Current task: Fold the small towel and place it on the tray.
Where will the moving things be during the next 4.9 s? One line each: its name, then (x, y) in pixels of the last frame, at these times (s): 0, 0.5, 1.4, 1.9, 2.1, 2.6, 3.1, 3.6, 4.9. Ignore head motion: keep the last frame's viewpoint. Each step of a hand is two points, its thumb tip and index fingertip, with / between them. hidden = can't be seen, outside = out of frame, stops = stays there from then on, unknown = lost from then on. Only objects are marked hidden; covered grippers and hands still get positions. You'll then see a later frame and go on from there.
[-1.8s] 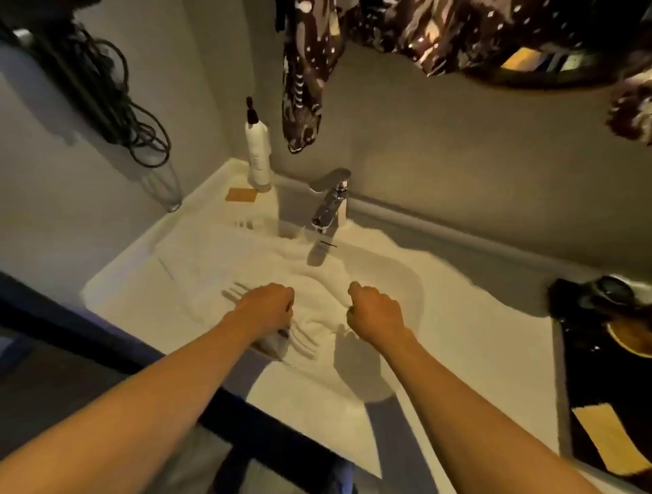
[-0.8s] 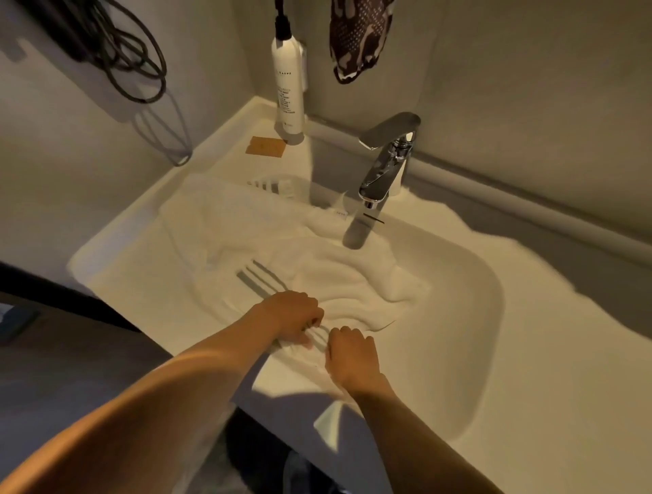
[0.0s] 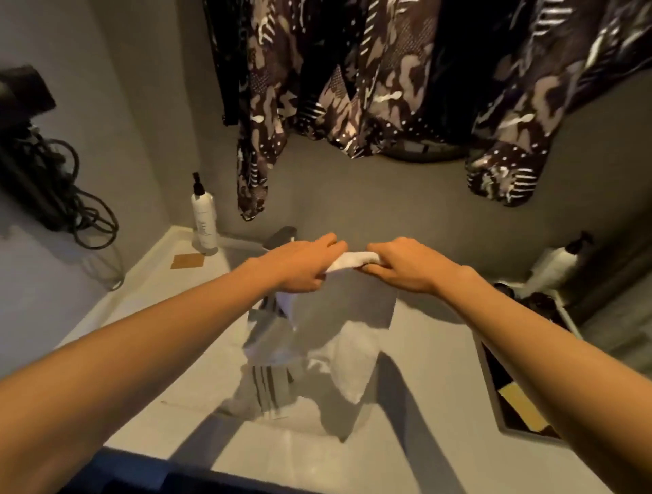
small white towel with grey stripes: (331, 316) (493, 291) (448, 437) (449, 425) (443, 421) (449, 422) (454, 420) (463, 429) (457, 432)
left hand: (324, 276)/(335, 260) (421, 272)/(435, 266) (373, 394)/(376, 391) (418, 406)/(425, 396) (429, 419)/(429, 411) (431, 423)/(436, 408) (435, 432)/(450, 414) (482, 435)/(489, 430) (466, 442)/(470, 423)
right hand: (361, 265)/(378, 267) (559, 297)/(556, 275) (518, 456)/(522, 452) (471, 410)/(481, 407) (487, 404)/(482, 393) (499, 393)/(493, 393) (513, 425)/(539, 437) (526, 450)/(530, 457) (474, 453)/(491, 454)

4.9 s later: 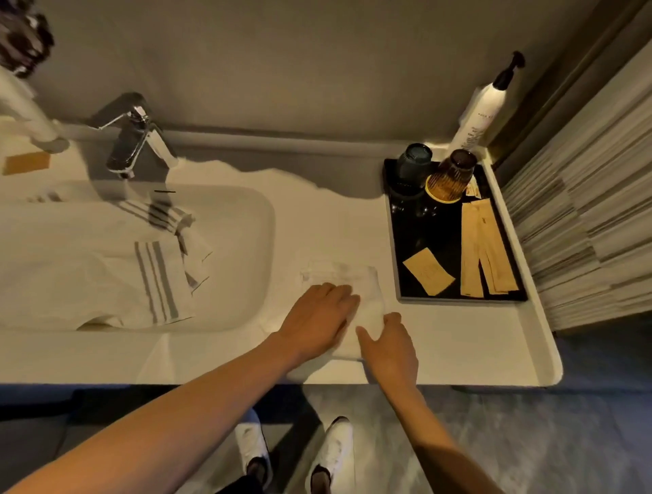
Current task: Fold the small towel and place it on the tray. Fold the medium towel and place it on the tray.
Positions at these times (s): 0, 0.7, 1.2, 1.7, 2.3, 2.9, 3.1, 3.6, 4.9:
small white towel with grey stripes: (341, 309) (345, 309) (332, 307) (343, 311) (400, 274) (425, 206) stops
small white towel with grey stripes: (102, 285) (102, 285) (102, 285) (102, 285) (102, 285) (102, 285) (102, 285) (102, 285) (81, 248)
left hand: (348, 317)/(359, 298) (318, 303)/(330, 312) (317, 282)/(312, 287) (322, 289)/(313, 256) (380, 257)/(364, 255) (424, 221)/(427, 199) (420, 223)/(422, 198) (302, 186)/(301, 156) (84, 166)/(84, 170)
right hand: (360, 325)/(381, 322) (369, 307)/(377, 300) (349, 347)/(349, 325) (353, 323)/(374, 313) (436, 278)/(438, 270) (457, 214)/(455, 198) (443, 226)/(442, 209) (352, 163)/(353, 163) (107, 213)/(105, 212)

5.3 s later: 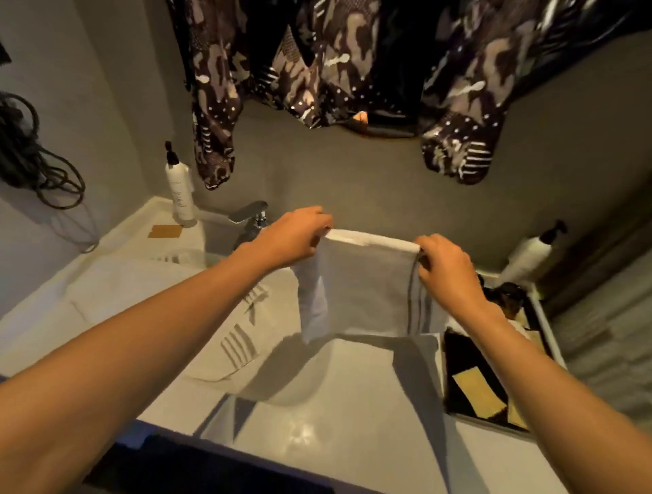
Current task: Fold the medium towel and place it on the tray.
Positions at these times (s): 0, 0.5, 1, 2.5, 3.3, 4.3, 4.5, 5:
small white towel with grey stripes: (365, 285) (394, 399) (383, 392) (420, 414) (387, 405) (377, 397) (376, 403) (411, 412)
left hand: (311, 242)/(319, 239) (309, 425)/(312, 425) (310, 344)/(313, 346) (392, 438)/(403, 417) (372, 421)/(382, 394) (374, 383)/(361, 379) (373, 384)/(350, 374) (401, 367)/(406, 376)
right hand: (425, 264)/(420, 259) (423, 464)/(420, 460) (456, 405)/(462, 416) (489, 432)/(492, 427) (404, 422)/(406, 398) (368, 420)/(365, 414) (381, 419)/(401, 421) (429, 425)/(417, 403)

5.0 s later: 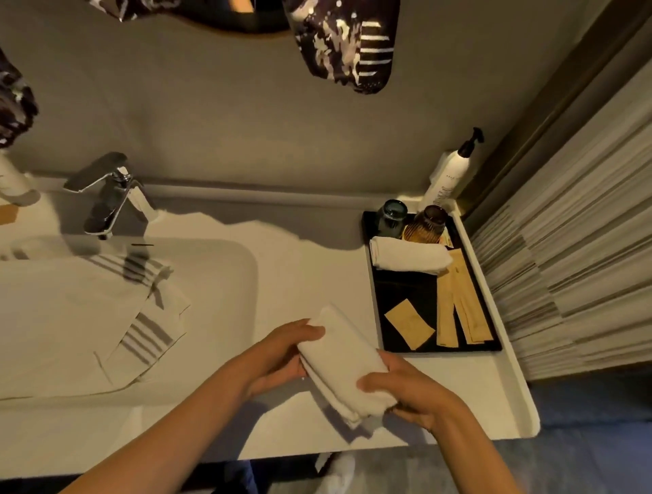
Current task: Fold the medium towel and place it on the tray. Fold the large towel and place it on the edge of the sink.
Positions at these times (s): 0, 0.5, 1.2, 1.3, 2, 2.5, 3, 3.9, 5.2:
small white towel with grey stripes: (344, 367) (415, 291) (427, 288) stops
larger white towel with grey stripes: (71, 324) (71, 324) (71, 324) (71, 324) (71, 324) outside (93, 373) (212, 305) (253, 378)
left hand: (324, 330)/(333, 333) (406, 279)/(389, 286) (405, 277)/(398, 276) (354, 264)/(351, 260) (49, 382)/(52, 359) outside (78, 266)/(101, 268) (184, 169)/(182, 178) (386, 421)/(364, 375)
right hand: (357, 387)/(344, 364) (453, 282)/(458, 278) (410, 264)/(404, 263) (368, 249)/(359, 247) (99, 352)/(109, 341) (39, 308)/(52, 309) (69, 290)/(97, 293) (314, 299)/(305, 298) (421, 344)/(429, 362)

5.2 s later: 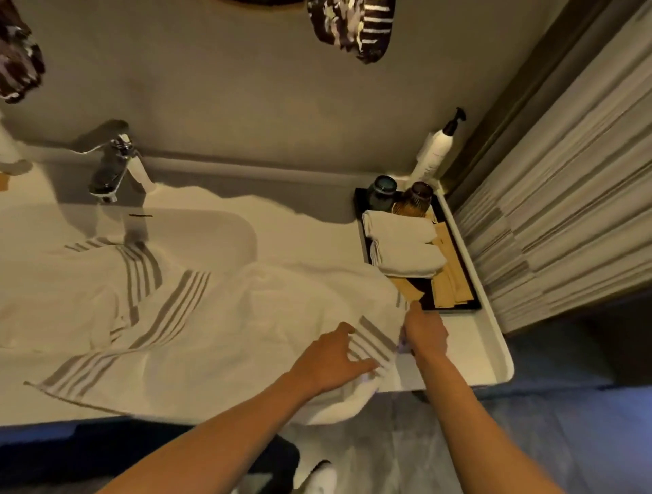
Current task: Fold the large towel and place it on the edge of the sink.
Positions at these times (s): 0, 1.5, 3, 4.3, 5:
larger white towel with grey stripes: (255, 336) (337, 313) (340, 323) (276, 339) (297, 332)
left hand: (380, 363)/(359, 329) (484, 336)/(479, 320) (340, 328)/(353, 332) (244, 337)/(233, 320) (300, 352)/(281, 319)
right hand: (410, 300)/(416, 320) (473, 238)/(481, 227) (370, 194)/(371, 203) (231, 289)/(229, 275) (313, 294)/(308, 270)

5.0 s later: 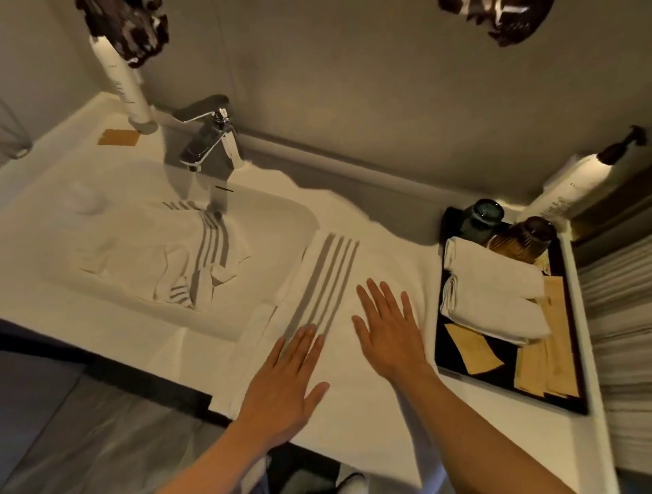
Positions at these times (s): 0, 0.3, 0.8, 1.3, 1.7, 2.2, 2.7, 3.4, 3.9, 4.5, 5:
larger white towel with grey stripes: (336, 346) (341, 334) (341, 334) (338, 340) (338, 351) (341, 323) (348, 335) (321, 357) (332, 357) (360, 360) (338, 354)
left hand: (325, 378)/(315, 334) (326, 400)/(325, 357) (247, 433)/(295, 400) (248, 455)/(273, 447) (250, 368)/(258, 365) (290, 246)/(292, 229) (336, 317)/(349, 290) (303, 398)/(326, 368) (325, 410)/(346, 378) (309, 358)/(299, 342) (290, 345)/(291, 341)
right hand: (359, 317)/(362, 287) (366, 358)/(368, 359) (400, 487)/(378, 420) outside/(397, 468) (445, 412)/(433, 405) (422, 281)/(423, 271) (373, 314)/(375, 292) (396, 378)/(426, 355) (418, 381)/(432, 377) (428, 366)/(433, 363) (275, 361)/(285, 357)

